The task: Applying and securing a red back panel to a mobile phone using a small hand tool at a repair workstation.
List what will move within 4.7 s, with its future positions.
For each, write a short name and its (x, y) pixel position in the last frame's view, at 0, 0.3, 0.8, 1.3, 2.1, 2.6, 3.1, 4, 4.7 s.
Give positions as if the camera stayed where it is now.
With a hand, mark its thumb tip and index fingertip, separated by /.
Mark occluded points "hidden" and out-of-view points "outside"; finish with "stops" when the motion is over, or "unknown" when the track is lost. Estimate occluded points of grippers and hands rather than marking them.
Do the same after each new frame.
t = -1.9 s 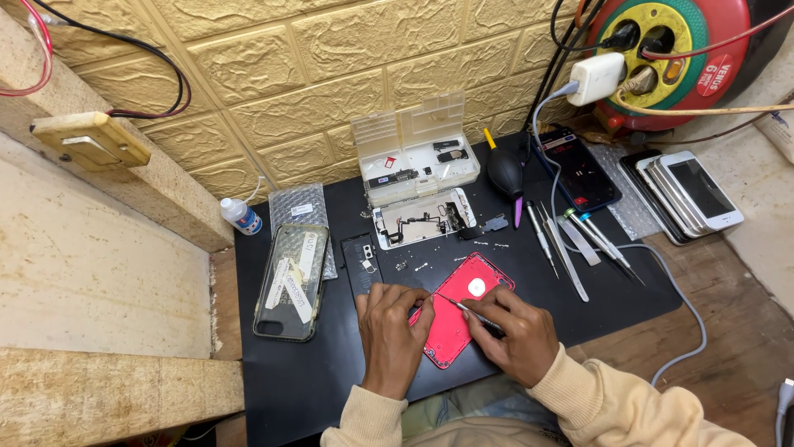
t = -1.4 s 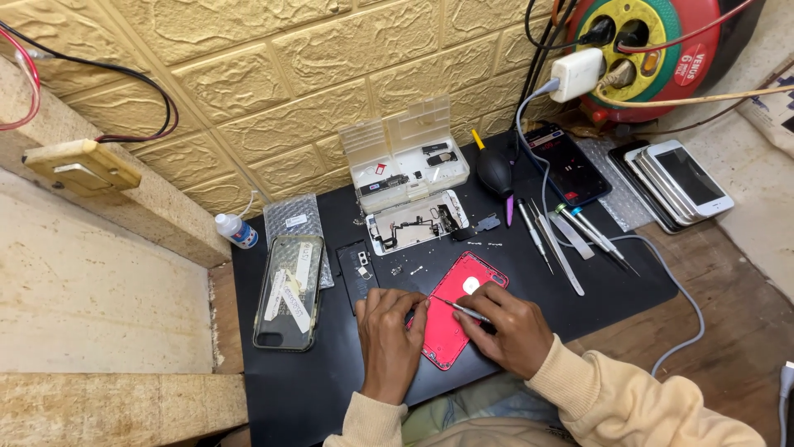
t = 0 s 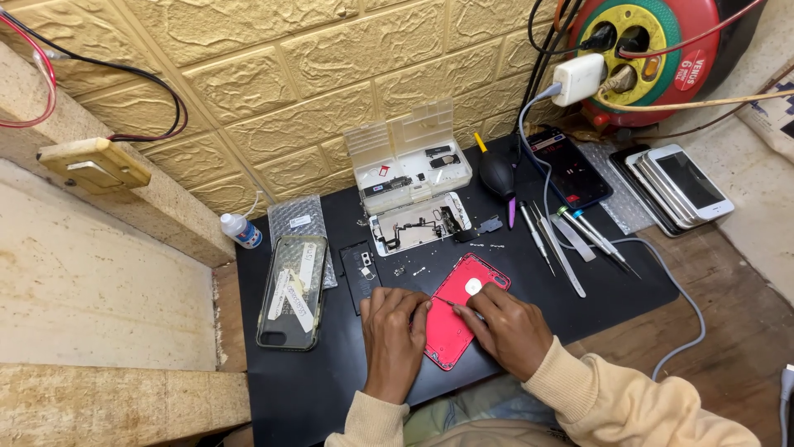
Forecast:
silver precision knife: (468, 312) (468, 311) (466, 310) (466, 310) hidden hidden hidden (480, 280) (478, 284)
left hand: (427, 302)/(429, 302) (426, 303)/(430, 302) (425, 303)/(429, 302) (425, 303)/(429, 302) (424, 291)/(429, 294) (426, 286)/(428, 292) (426, 289)/(430, 293) (421, 297)/(420, 292) (423, 299)/(423, 291)

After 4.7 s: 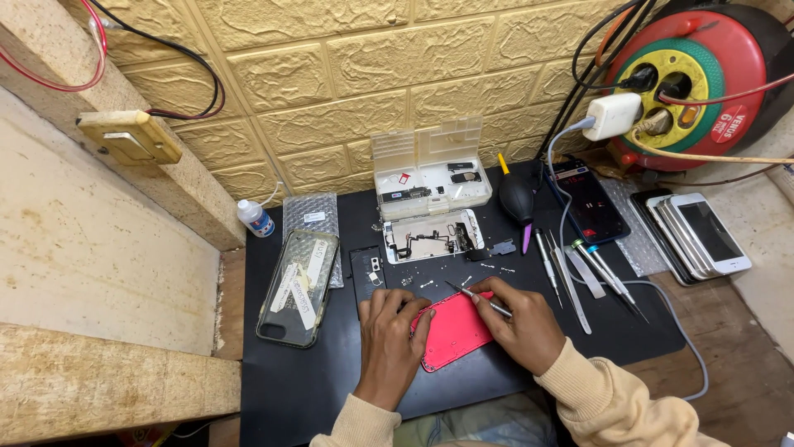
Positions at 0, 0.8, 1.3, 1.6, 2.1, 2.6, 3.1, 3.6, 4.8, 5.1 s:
silver precision knife: (486, 303) (486, 303) (486, 303) (486, 304) (486, 301) (490, 335) (484, 337) stops
left hand: (430, 310)/(430, 303) (425, 309)/(429, 302) (425, 309)/(429, 303) (425, 309)/(429, 303) (425, 310)/(429, 303) (423, 309)/(429, 310) (430, 316)/(433, 315) stops
right hand: (476, 300)/(471, 297) (475, 303)/(468, 294) (476, 303)/(469, 295) (475, 302)/(471, 294) (478, 300)/(472, 297) (480, 335)/(479, 328) (480, 342)/(483, 333) (482, 344)/(485, 338) (480, 344)/(482, 336) (474, 343)/(480, 337)

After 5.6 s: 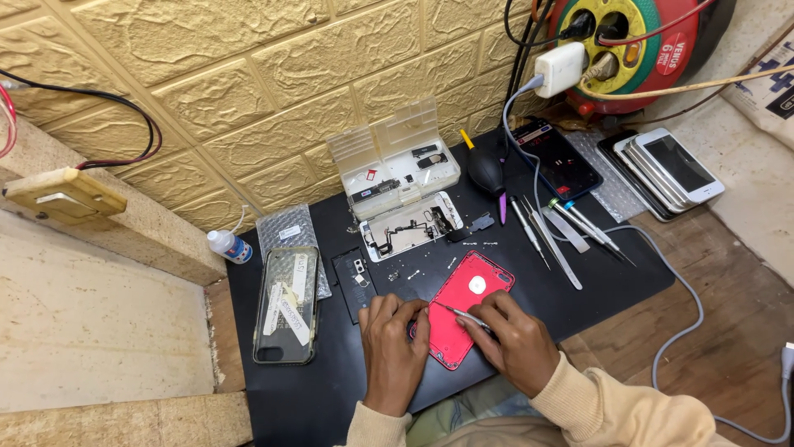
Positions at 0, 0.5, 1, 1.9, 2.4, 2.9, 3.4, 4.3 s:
red phone back housing: (463, 310) (463, 310) (462, 310) (460, 310) (459, 311) (455, 312) (448, 317) (448, 319)
silver precision knife: (469, 317) (469, 317) (468, 317) (467, 317) (467, 317) (490, 268) (422, 259) (424, 282)
left hand: (424, 310)/(427, 306) (424, 311)/(428, 306) (424, 311)/(428, 306) (419, 309)/(425, 304) (419, 310)/(425, 305) (410, 326)/(409, 314) (406, 325)/(407, 315) (405, 319)/(403, 307)
right hand: (462, 320)/(471, 316) (461, 320)/(475, 321) (462, 318)/(475, 321) (457, 322)/(470, 310) (458, 321)/(472, 318) (469, 282)/(479, 285) (416, 268)/(418, 265) (436, 295)/(433, 287)

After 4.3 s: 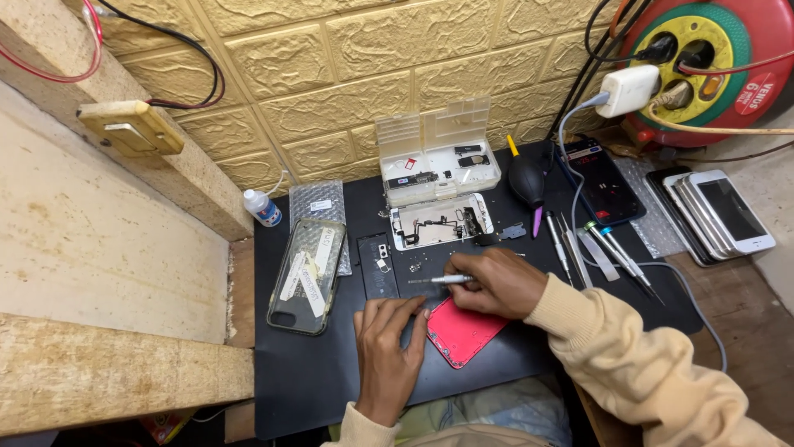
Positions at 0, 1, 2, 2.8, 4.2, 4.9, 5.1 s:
silver precision knife: (449, 279) (466, 291) (453, 300) (454, 296) (489, 268) (492, 277) (491, 276)
left hand: (427, 312)/(426, 299) (441, 307)/(439, 292) (438, 316)/(438, 313) stops
right hand: (459, 295)/(457, 286) (465, 307)/(465, 306) (455, 310)/(454, 304) (453, 307)/(448, 300) (475, 278)/(470, 275) (487, 282)/(480, 277) (485, 281)/(477, 275)

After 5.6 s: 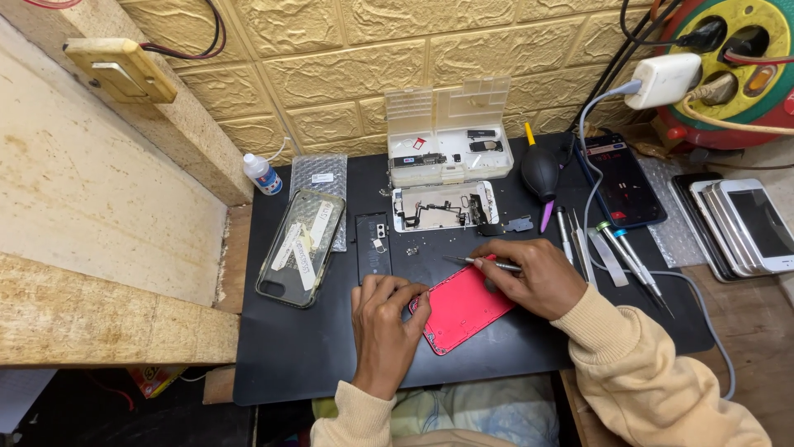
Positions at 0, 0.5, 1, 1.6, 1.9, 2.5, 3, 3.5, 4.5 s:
right hand: (479, 263)/(472, 260) (478, 265)/(472, 262) (478, 266)/(470, 261) (482, 266)/(475, 261) (476, 271)/(474, 263) (483, 258)/(475, 257) (483, 258)/(480, 261) (496, 241)/(499, 254) (473, 264)/(483, 282)

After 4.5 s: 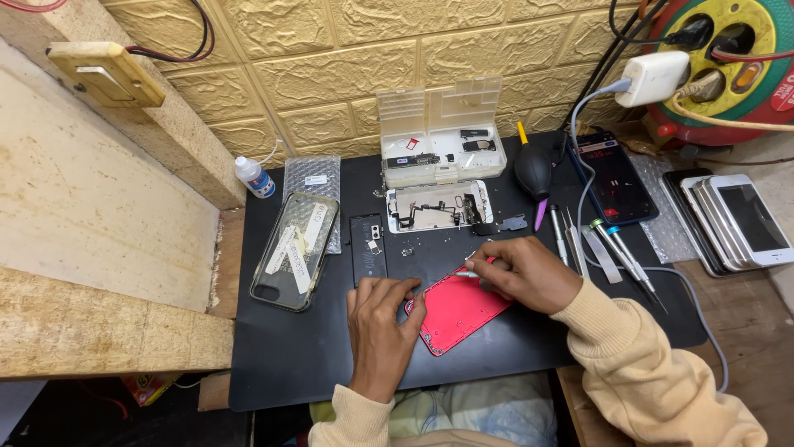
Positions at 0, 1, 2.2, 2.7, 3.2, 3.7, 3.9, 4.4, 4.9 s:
silver precision knife: (476, 276) (460, 288) stops
right hand: (468, 265)/(479, 282) (456, 279)/(474, 297) (454, 281)/(459, 293) (455, 280)/(455, 293) (455, 281)/(464, 295) (457, 280)/(456, 288) stops

